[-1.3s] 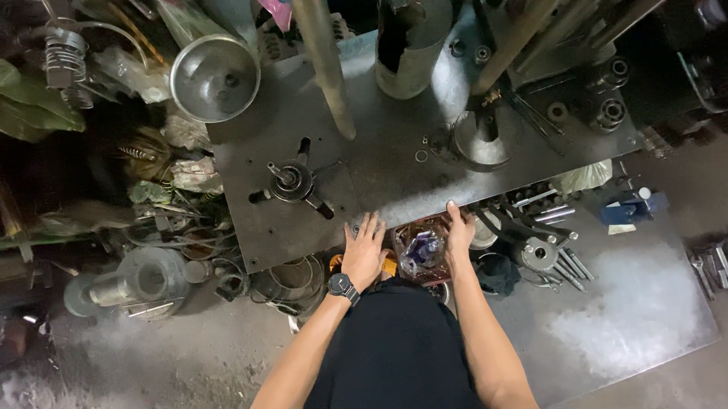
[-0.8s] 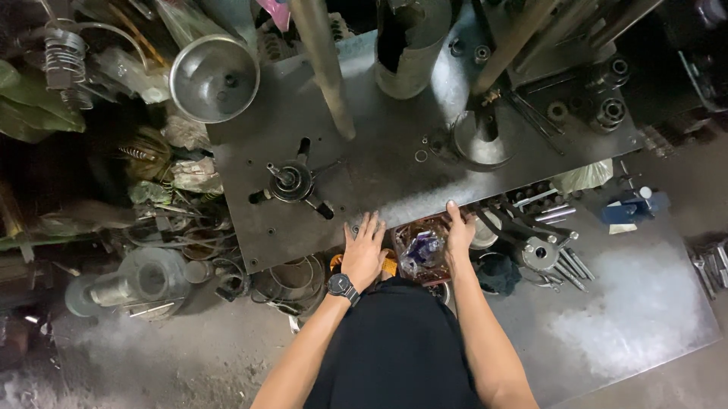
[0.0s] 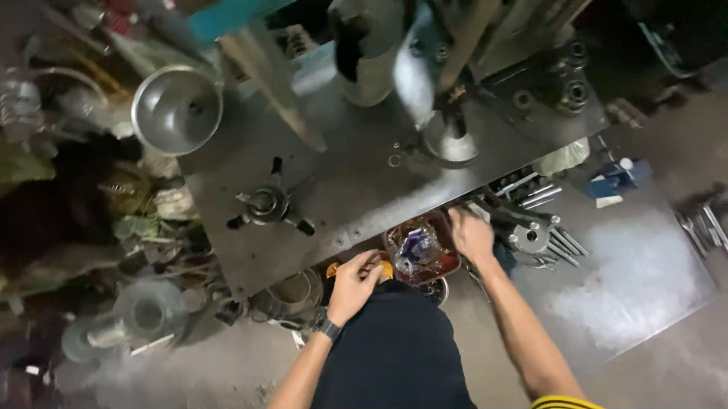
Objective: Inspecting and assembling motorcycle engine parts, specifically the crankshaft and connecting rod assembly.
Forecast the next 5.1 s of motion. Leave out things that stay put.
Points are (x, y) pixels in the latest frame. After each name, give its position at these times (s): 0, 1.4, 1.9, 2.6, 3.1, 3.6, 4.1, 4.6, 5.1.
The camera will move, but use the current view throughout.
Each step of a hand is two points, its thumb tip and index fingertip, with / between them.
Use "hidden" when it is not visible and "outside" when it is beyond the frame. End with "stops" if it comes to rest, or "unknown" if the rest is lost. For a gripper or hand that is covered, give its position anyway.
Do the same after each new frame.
left hand: (381, 267)/(379, 252) (405, 258)/(404, 248) (400, 255)/(397, 246) (389, 248)/(385, 235) (387, 253)/(380, 220) stops
right hand: (455, 214)/(462, 215) (493, 235)/(501, 235) (491, 209)/(491, 212) (494, 218)/(495, 218) (466, 194)/(463, 194) (451, 193)/(457, 191) stops

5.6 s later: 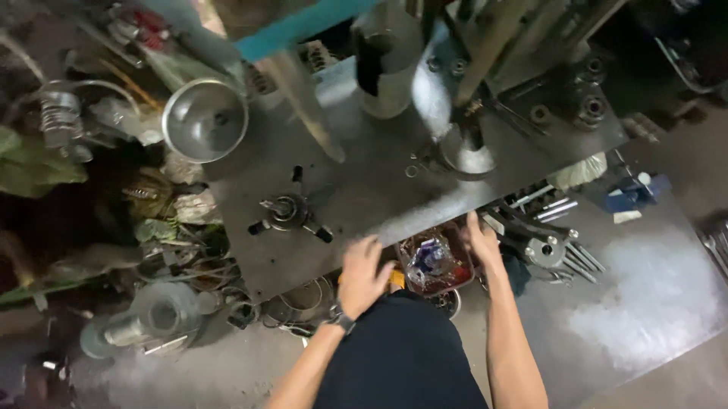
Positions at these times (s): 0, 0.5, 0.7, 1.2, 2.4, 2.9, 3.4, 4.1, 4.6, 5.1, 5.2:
steel crankshaft with connecting rod: (287, 211) (284, 206) (282, 202) (222, 272) (278, 268) (327, 256) (323, 262) (228, 264) (189, 235) (273, 211) (279, 211)
small dark ball bearing: hidden hidden hidden (289, 213) (421, 190) stops
left hand: (385, 266)/(372, 241) (303, 202)/(279, 188) (295, 193)/(283, 188) (237, 259)/(229, 245) (279, 256)/(271, 246) (329, 245)/(324, 231) (323, 248)/(315, 236) (252, 268)/(229, 259) (157, 232)/(192, 201) (269, 201)/(264, 193) (278, 200)/(273, 191)
right hand: (470, 215)/(468, 217) (382, 270)/(379, 266) (378, 275)/(376, 269) (321, 223)/(321, 223) (397, 209)/(410, 197) (480, 208)/(479, 209) (471, 209)/(473, 209) (200, 234)/(215, 216) (183, 213)/(175, 198) (317, 194)/(317, 188) (324, 193)/(324, 186)

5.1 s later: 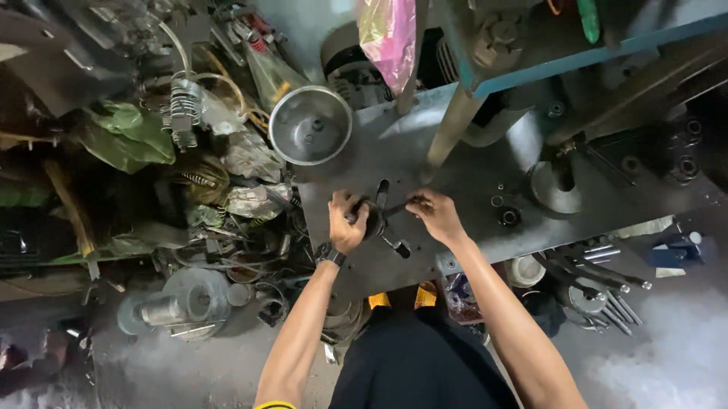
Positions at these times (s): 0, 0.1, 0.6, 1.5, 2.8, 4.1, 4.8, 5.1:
steel crankshaft with connecting rod: (365, 217) (368, 217) (378, 216) (386, 223) stops
left hand: (365, 207)/(360, 198) (371, 207)/(366, 198) (381, 210)/(374, 200) (463, 270)/(461, 246) stops
right hand: (409, 206)/(408, 200) (413, 206)/(412, 200) (470, 225)/(471, 218) (524, 245)/(524, 243) stops

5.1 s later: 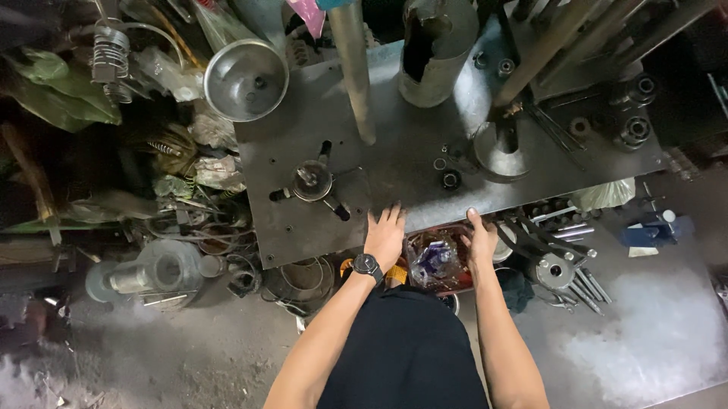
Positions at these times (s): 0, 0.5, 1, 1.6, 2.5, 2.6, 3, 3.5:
left hand: (399, 233)/(403, 209) (400, 234)/(402, 211) (398, 234)/(402, 209) (398, 233)/(402, 210) (398, 234)/(402, 209) (398, 234)/(402, 209) (421, 244)/(420, 227) (455, 263)/(455, 247)
right hand: (471, 211)/(476, 213) (472, 212)/(475, 214) (472, 212)/(476, 215) (472, 212)/(476, 214) (472, 213)/(476, 216) (472, 213)/(476, 216) (512, 250)/(518, 251) (526, 264)/(525, 274)

